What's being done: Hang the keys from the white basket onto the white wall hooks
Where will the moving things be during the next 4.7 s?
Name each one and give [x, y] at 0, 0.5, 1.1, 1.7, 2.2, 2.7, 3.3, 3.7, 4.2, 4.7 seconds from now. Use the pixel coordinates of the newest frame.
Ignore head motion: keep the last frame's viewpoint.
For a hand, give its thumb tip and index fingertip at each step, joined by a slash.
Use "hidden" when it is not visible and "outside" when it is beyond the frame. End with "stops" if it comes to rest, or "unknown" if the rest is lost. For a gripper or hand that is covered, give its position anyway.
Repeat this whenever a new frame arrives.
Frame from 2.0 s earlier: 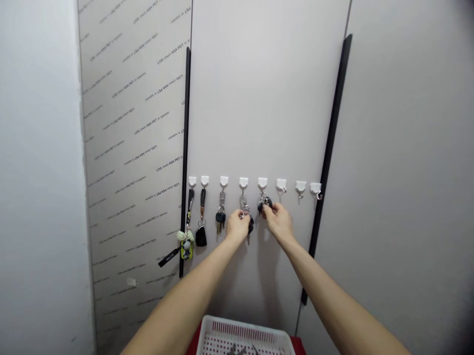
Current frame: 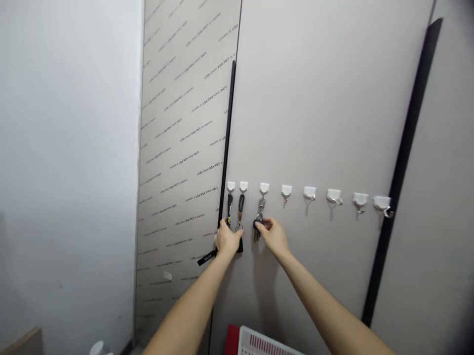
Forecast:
green tag keychain with black strap: [224, 232] [227, 233] [221, 200] [225, 213] [221, 264] outside outside outside outside outside
black key fob with leather strap: [240, 227] [240, 223] [236, 184] [230, 198] [229, 260] outside outside outside outside outside
silver clip with black-headed and brass keys: [258, 222] [260, 198] [243, 214] [244, 214] [276, 284] outside outside hidden hidden hidden
left hand: [240, 229]/[228, 220] [237, 207]/[239, 205] [232, 170]/[233, 173] [235, 182]/[237, 182] [243, 233]/[246, 230] outside outside outside [284, 252]/[298, 298] [288, 259]/[298, 305]
right hand: [258, 222]/[260, 222] [264, 193]/[264, 195] [245, 205]/[247, 207] [246, 205]/[248, 207] [277, 269]/[278, 272] outside outside outside [347, 275]/[348, 320] [334, 272]/[338, 317]

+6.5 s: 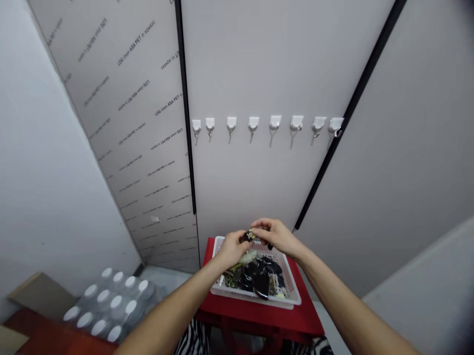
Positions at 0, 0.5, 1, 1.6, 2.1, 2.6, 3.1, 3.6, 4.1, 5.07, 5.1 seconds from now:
green tag keychain with black strap: [247, 247] [242, 247] [226, 209] [180, 177] [183, 182] [194, 182] stops
silver clip with several small keys: hidden hidden hidden hidden hidden hidden hidden [242, 271] [247, 265] [245, 247] [245, 247]
left hand: [252, 242]/[253, 242] [252, 230]/[252, 231] [229, 187]/[232, 191] [190, 146]/[194, 151] [193, 171]/[193, 166] [220, 253]/[225, 249] [233, 275]/[238, 271] [237, 274]/[242, 270] [242, 264]/[244, 262] [239, 247]/[237, 242] [239, 248]/[237, 243]
right hand: [255, 231]/[252, 228] [256, 217]/[250, 216] [223, 179]/[223, 181] [185, 135]/[190, 146] [202, 167]/[205, 168] [234, 265]/[227, 263] [247, 280]/[251, 280] [247, 282]/[247, 280] [253, 259]/[254, 263] [254, 247]/[257, 250] [254, 247]/[257, 250]

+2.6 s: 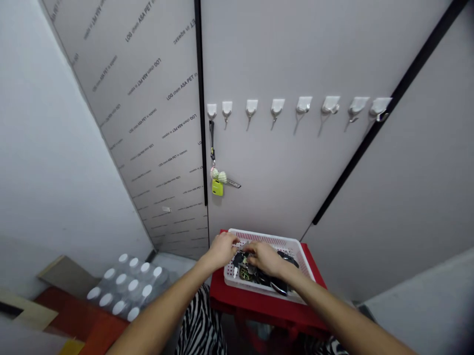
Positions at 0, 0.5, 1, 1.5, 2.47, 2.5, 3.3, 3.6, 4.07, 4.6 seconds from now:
black key fob with leather strap: [278, 285] [278, 285] [278, 285] [278, 285] [278, 285] [278, 285] [285, 277] [265, 264] [261, 278] [250, 215]
silver clip with several small keys: hidden hidden [260, 266] [266, 260] [264, 242] [264, 242] hidden hidden hidden hidden
left hand: [236, 246]/[242, 242] [251, 270]/[256, 266] [255, 269]/[259, 265] [260, 259]/[262, 257] [258, 241]/[255, 237] [258, 243]/[255, 237] [250, 251]/[251, 244] [266, 244]/[275, 258] [267, 238]/[267, 243] [255, 184]/[255, 191]
right hand: [251, 260]/[243, 257] [267, 276]/[271, 276] [267, 278]/[266, 275] [272, 254]/[274, 259] [276, 243]/[279, 246] [275, 242]/[278, 246] [284, 271]/[272, 267] [278, 270]/[265, 261] [272, 267]/[259, 263] [251, 171]/[248, 180]

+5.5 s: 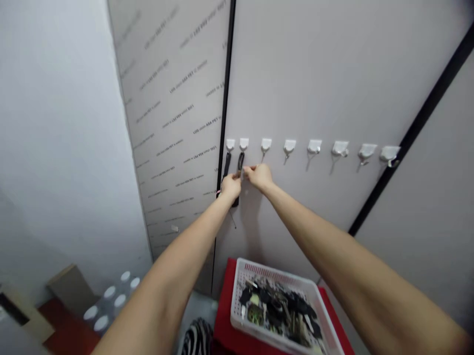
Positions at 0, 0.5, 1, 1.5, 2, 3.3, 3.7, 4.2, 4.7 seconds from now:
silver clip with several small keys: hidden hidden hidden [278, 307] [291, 279] [261, 180] stops
left hand: [240, 181]/[240, 176] [237, 193]/[238, 185] [243, 230]/[246, 222] [272, 305]/[279, 303] [285, 278]/[286, 269] [261, 168]/[263, 172] [255, 191]/[253, 187] [271, 294]/[277, 294] [275, 308]/[282, 307]
right hand: [243, 169]/[243, 176] [272, 289]/[266, 288] [280, 300]/[273, 296] [289, 313]/[283, 310] [288, 257]/[291, 264] [264, 162]/[262, 163] [269, 197]/[265, 194] [307, 309]/[293, 297] [302, 305]/[293, 305]

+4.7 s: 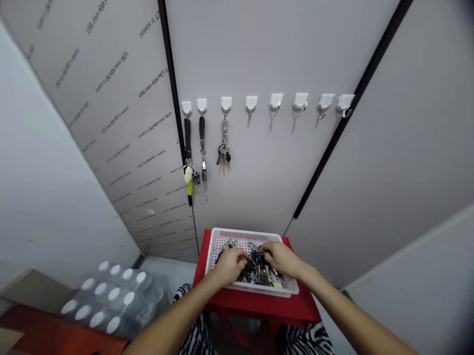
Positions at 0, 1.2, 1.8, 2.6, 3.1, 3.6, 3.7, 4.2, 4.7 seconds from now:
silver clip with black-headed and brass keys: hidden [248, 231] [249, 221] [249, 144] [246, 146] stops
ring of black-headed keys: hidden hidden hidden hidden hidden [228, 249] [228, 251] [235, 251] [243, 238]
left hand: [244, 262]/[250, 260] [246, 240]/[254, 230] [248, 220]/[252, 218] [246, 132]/[250, 141] unknown
right hand: [266, 254]/[260, 256] [252, 220]/[250, 221] [256, 200]/[251, 202] [248, 116]/[255, 116] [252, 134]/[254, 132] [240, 250]/[235, 250] [239, 254]/[234, 254] [240, 254]/[233, 249] [248, 231]/[246, 235]

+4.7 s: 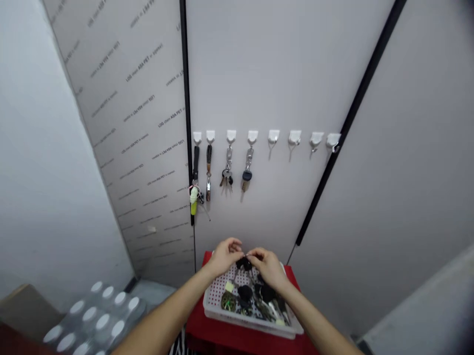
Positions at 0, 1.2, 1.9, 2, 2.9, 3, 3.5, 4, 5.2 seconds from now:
ring of black-headed keys: [244, 262] [268, 158] stops
ring of black and silver keys: hidden hidden [256, 291] [257, 292] [268, 257] [274, 246] [293, 153] [289, 161] [289, 161]
ring of large black-headed keys: hidden hidden hidden hidden [274, 288] [274, 288] [274, 288] [274, 288] [276, 266]
left hand: [243, 258]/[244, 247] [267, 163]/[270, 168] [247, 289]/[249, 281] [250, 295]/[251, 287] [276, 270]/[276, 261] [280, 254]/[281, 254] [293, 158]/[298, 163] [283, 202]/[286, 202] [273, 272]/[273, 259]
right hand: [249, 255]/[246, 259] [277, 155]/[273, 151] [271, 290]/[262, 287] [269, 292]/[261, 288] [272, 249]/[272, 253] [278, 233]/[278, 237] [304, 142]/[305, 141] [301, 175]/[299, 170] [275, 254]/[273, 258]

